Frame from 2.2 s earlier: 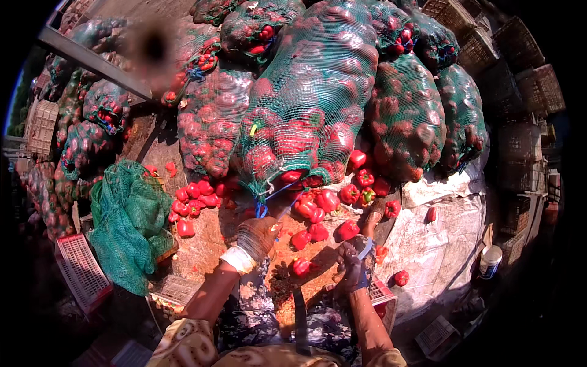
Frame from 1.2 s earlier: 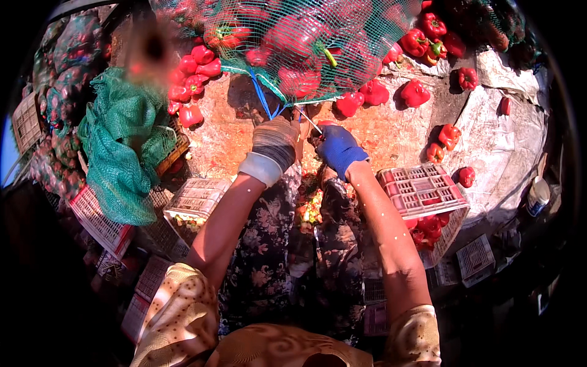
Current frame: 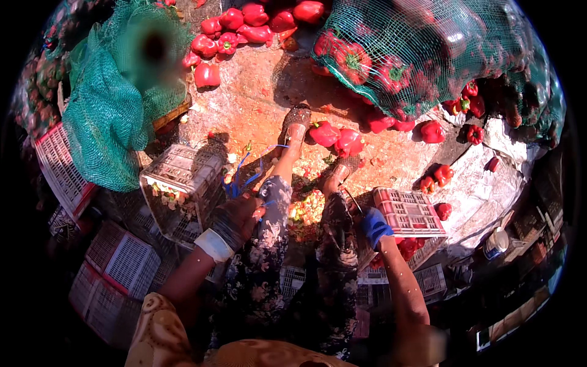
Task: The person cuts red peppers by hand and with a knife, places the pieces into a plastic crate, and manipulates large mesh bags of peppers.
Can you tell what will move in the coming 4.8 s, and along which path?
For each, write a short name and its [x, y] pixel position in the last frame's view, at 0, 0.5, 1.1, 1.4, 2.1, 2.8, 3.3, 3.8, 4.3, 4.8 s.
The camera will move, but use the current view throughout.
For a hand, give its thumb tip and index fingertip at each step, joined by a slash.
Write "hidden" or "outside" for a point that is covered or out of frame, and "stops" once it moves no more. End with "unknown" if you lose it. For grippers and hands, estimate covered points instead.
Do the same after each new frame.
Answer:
green mesh bag of red peppers: [422, 53] [422, 53] [422, 53] [422, 53] [422, 53] [422, 53] [474, 14] [472, 27] [478, 32] [481, 56]
curved knife: [351, 199] [406, 194] [471, 201] [509, 176] [515, 96] [515, 97] hidden [522, 34] [525, 39] [529, 96]
blue tie string: [242, 176] [87, 83] [83, 101] stops
left hand: [263, 214]/[265, 205] [56, 121]/[45, 102] [82, 77]/[80, 79] [77, 27]/[87, 13] [520, 128]/[542, 82] [73, 144]/[45, 124] unknown
right hand: [355, 217]/[357, 212] [393, 205]/[392, 200] [459, 203]/[457, 196] [499, 176]/[496, 170] [505, 130]/[489, 110] [511, 108]/[494, 99] [532, 60]/[532, 56] [520, 39]/[515, 35] [527, 49]/[522, 47] [530, 111]/[526, 111]

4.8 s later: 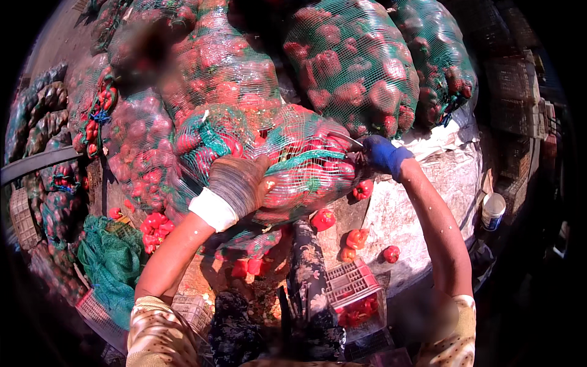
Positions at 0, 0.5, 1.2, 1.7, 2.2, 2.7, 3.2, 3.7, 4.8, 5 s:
green mesh bag of red peppers: [266, 170] [252, 251] [228, 292] [231, 345] [233, 311] [241, 299] [246, 293] [247, 292] outside [206, 354]
curved knife: [347, 139] [303, 299] [267, 342] outside [280, 348] [287, 354] [299, 346] [300, 339] outside outside
left hand: [273, 181]/[260, 169] [217, 318]/[209, 309] [213, 366]/[207, 364] outside outside/[225, 366] [209, 345]/[208, 326] [221, 340]/[220, 331] [252, 350]/[242, 342] outside outside
right hand: [352, 159]/[357, 156] [295, 312]/[306, 296] [271, 352]/[276, 347] outside [283, 359]/[284, 354] [287, 362]/[288, 355] [304, 352]/[298, 346] [304, 343]/[299, 340] outside outside

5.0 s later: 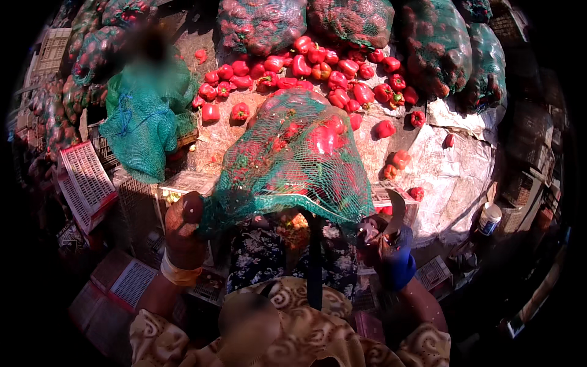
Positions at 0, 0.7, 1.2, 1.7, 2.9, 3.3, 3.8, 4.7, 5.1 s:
green mesh bag of red peppers: [293, 161] [307, 145] [307, 144] [304, 150] [306, 172] [310, 235] [304, 174] [293, 171] [244, 171]
curved knife: [395, 211] [375, 203] [344, 175] hidden hidden hidden [341, 201] [380, 200] [346, 181]
left hand: [182, 211]/[202, 203] [315, 202]/[316, 189] [332, 212]/[335, 183] [263, 196]/[259, 148] [287, 239]/[289, 228] [252, 286]/[259, 269] [296, 229]/[301, 214] [267, 201]/[267, 189] [167, 183]/[177, 184]
right hand: [371, 233]/[369, 219] [348, 215]/[350, 188] [327, 191]/[327, 177] [338, 193]/[337, 185] [351, 237]/[335, 228] [357, 313]/[353, 297] [322, 214]/[325, 202] [383, 197]/[380, 189] [331, 178]/[330, 175]

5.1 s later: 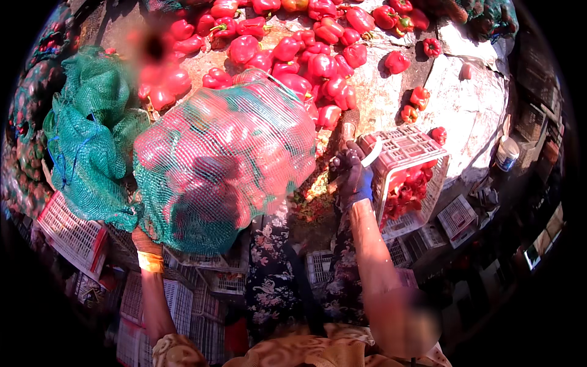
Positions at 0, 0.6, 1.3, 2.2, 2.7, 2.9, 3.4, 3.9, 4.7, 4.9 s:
green mesh bag of red peppers: [225, 161] [205, 153] [238, 198] [317, 281] [305, 227] [286, 220] [280, 236] [277, 211] [286, 191] [282, 195]
curved knife: [372, 153] [291, 108] [265, 257] outside [353, 306] [332, 316] [308, 309] [285, 302] [306, 246] [289, 260]
left hand: [133, 214]/[144, 210] [125, 203]/[138, 213] [202, 285]/[194, 268] outside [262, 319]/[265, 307] [265, 293]/[251, 286] [278, 305]/[284, 288] [309, 261]/[296, 240] [251, 239]/[274, 253] [246, 254]/[267, 269]
right hand: [351, 151]/[348, 145] [281, 117]/[282, 123] [263, 276]/[249, 241] outside [341, 315]/[337, 291] [310, 319]/[311, 293] [303, 260]/[306, 258] [304, 302]/[295, 296] [309, 241]/[302, 227] [303, 258]/[293, 246]

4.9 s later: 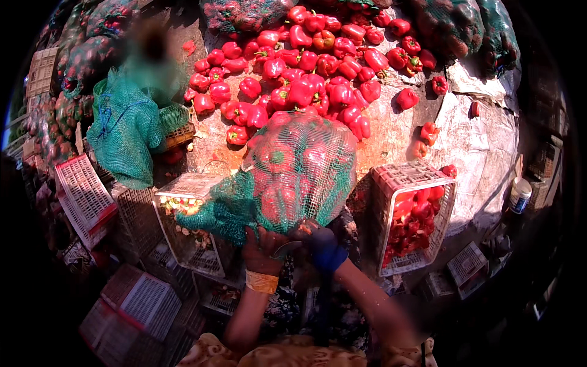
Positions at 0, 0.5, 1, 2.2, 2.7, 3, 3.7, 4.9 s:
green mesh bag of red peppers: [289, 179] [271, 248] [252, 316] [248, 218] [232, 220] [164, 257] [100, 143] [138, 131]
curved knife: [286, 249] [252, 361] outside [323, 218] [290, 165] [293, 164] [354, 176] [372, 232]
left hand: [246, 225]/[262, 245] [186, 342]/[216, 355] outside [127, 272]/[139, 286] [131, 264]/[140, 276] [79, 286]/[89, 286] [55, 171]/[63, 172] [269, 185]/[269, 181]
right hand: [301, 250]/[293, 234] [271, 343]/[253, 328] [245, 359]/[225, 349] [320, 218]/[317, 204] [302, 171]/[296, 151] [300, 171]/[298, 150] [356, 186]/[356, 172] [365, 239]/[367, 234]

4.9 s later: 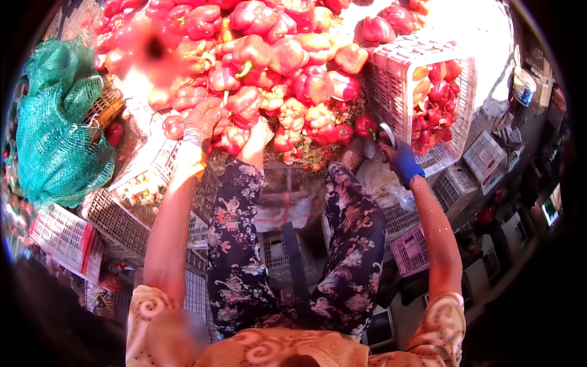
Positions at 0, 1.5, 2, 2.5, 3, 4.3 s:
curved knife: [388, 134] [362, 129] [372, 130] [370, 128] [392, 111] hidden
red bell pepper: [366, 126] [372, 118] [380, 138] [372, 145] [354, 177] [340, 259]
left hand: [219, 108]/[220, 103] [362, 111]/[356, 96] [359, 127]/[349, 91] [355, 138]/[344, 101] [349, 143]/[332, 110] [355, 207]/[354, 199]
right hand: [381, 145]/[381, 138] [355, 129]/[367, 118] [358, 137]/[371, 106] [355, 136]/[360, 108] [390, 124]/[390, 120] [355, 204]/[376, 184]

